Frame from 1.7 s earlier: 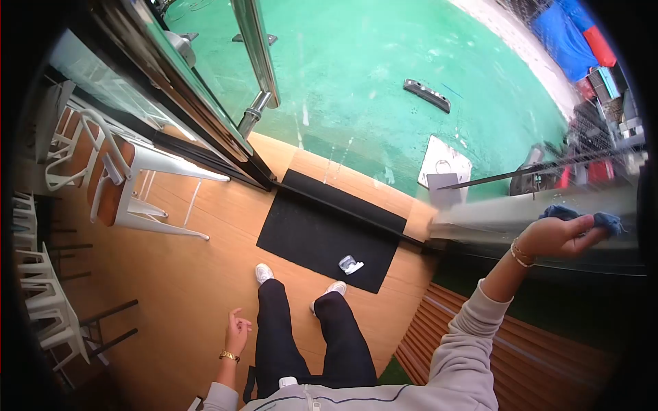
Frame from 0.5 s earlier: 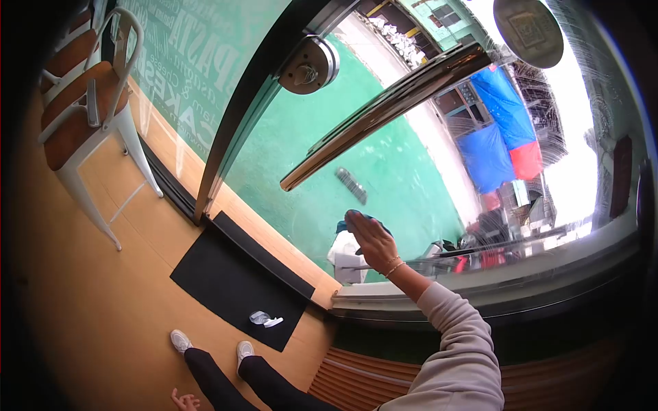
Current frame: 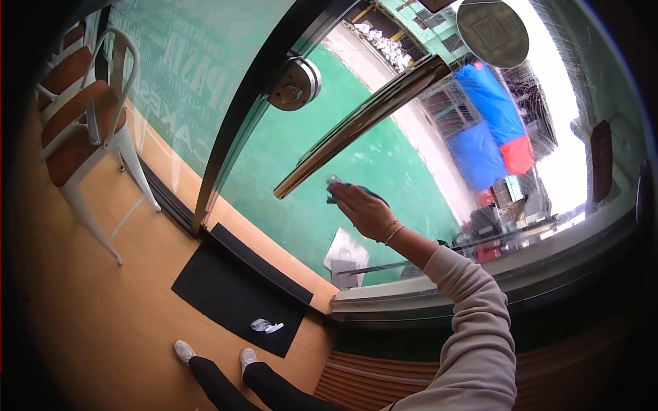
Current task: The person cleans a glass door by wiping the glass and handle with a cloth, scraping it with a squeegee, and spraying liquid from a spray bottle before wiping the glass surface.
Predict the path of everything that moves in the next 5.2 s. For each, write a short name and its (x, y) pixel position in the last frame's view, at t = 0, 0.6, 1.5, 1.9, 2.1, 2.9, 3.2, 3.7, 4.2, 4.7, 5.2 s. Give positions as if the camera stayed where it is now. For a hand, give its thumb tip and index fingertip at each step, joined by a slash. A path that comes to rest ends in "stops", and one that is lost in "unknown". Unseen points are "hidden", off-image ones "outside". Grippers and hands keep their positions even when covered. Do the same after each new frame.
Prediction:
blue cloth: (362, 200) (379, 157) (270, 224) (340, 279) (354, 204) (283, 199) (270, 224) (497, 172) (346, 239) (279, 368) (233, 374)

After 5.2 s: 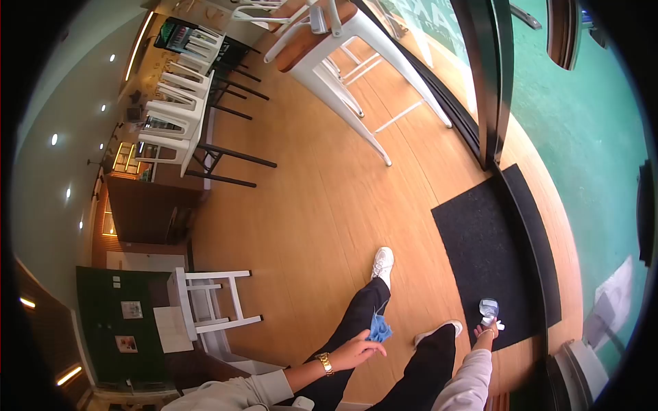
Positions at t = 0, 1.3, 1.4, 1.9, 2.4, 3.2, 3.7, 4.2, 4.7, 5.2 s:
blue cloth: (379, 328) (169, 208) (168, 217) (161, 224) (171, 219) (184, 254) (181, 280) (187, 299) (168, 313) (170, 367)
clear spray bottle with white trigger: (489, 313) (180, 234) (179, 239) (168, 242) (177, 241) (194, 277) (193, 301) (198, 316) (180, 327) (184, 378)
white squeegee: (309, 18) (309, 18) (309, 18) (314, 29) (282, 20) hidden hidden hidden hidden hidden
glass door with metal handle: (601, 175) (601, 175) (601, 175) (601, 175) (601, 175) (601, 175) hidden hidden hidden outside
left hand: (374, 352)/(383, 353) (170, 238)/(172, 223) (172, 239)/(171, 229) (161, 232)/(163, 229) (175, 237)/(175, 228) (193, 286)/(188, 270) (192, 309)/(186, 294) (196, 321)/(191, 310) (178, 335)/(173, 325) (179, 386)/(175, 376)
right hand: (497, 315)/(488, 324) (182, 149)/(194, 157) (244, 101)/(255, 108) (277, 45)/(290, 40) (255, 51)/(264, 39) unknown

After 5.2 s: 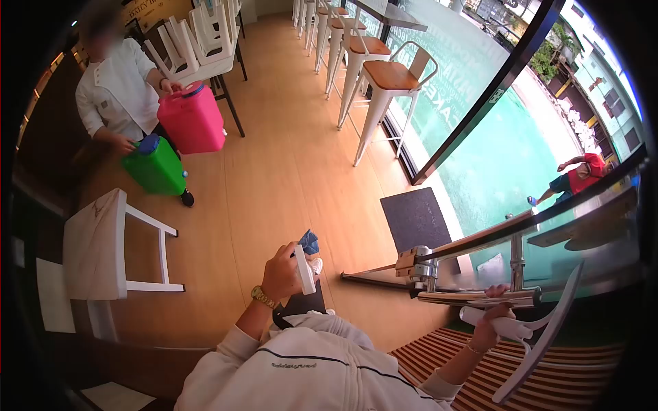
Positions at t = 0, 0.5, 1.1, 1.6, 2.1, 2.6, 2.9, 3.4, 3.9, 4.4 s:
blue cloth: (308, 242) (336, 254) (326, 261) (322, 263) (317, 266) (315, 269) (315, 271) (317, 275) (313, 244) (313, 181)
clear spray bottle with white trigger: (307, 268) (326, 280) (316, 283) (313, 286) (308, 289) (306, 292) (306, 294) (307, 299) (302, 266) (300, 198)
white squeegee: (526, 329) (511, 407) outside outside (508, 408) outside (506, 408) (506, 403) (520, 355) (523, 201)
glass door with metal handle: (504, 269) (512, 324) (537, 335) (536, 340) (531, 348) (531, 347) (531, 347) (533, 344) (520, 284) (540, 181)
left hand: (316, 275)/(305, 261) (326, 288)/(323, 271) (320, 296)/(317, 278) (317, 300)/(315, 281) (313, 301)/(309, 274) (311, 304)/(308, 286) (311, 307)/(308, 288) (312, 311)/(308, 293) (309, 281)/(306, 264) (304, 209)/(303, 194)
right hand: (478, 323)/(484, 319) (472, 389)/(475, 384) (479, 385)/(479, 381) (481, 388)/(481, 384) (479, 389)/(479, 384) (482, 387)/(482, 382) (486, 386)/(487, 380) (486, 384)/(488, 376) (491, 334)/(489, 329) (485, 209)/(492, 211)

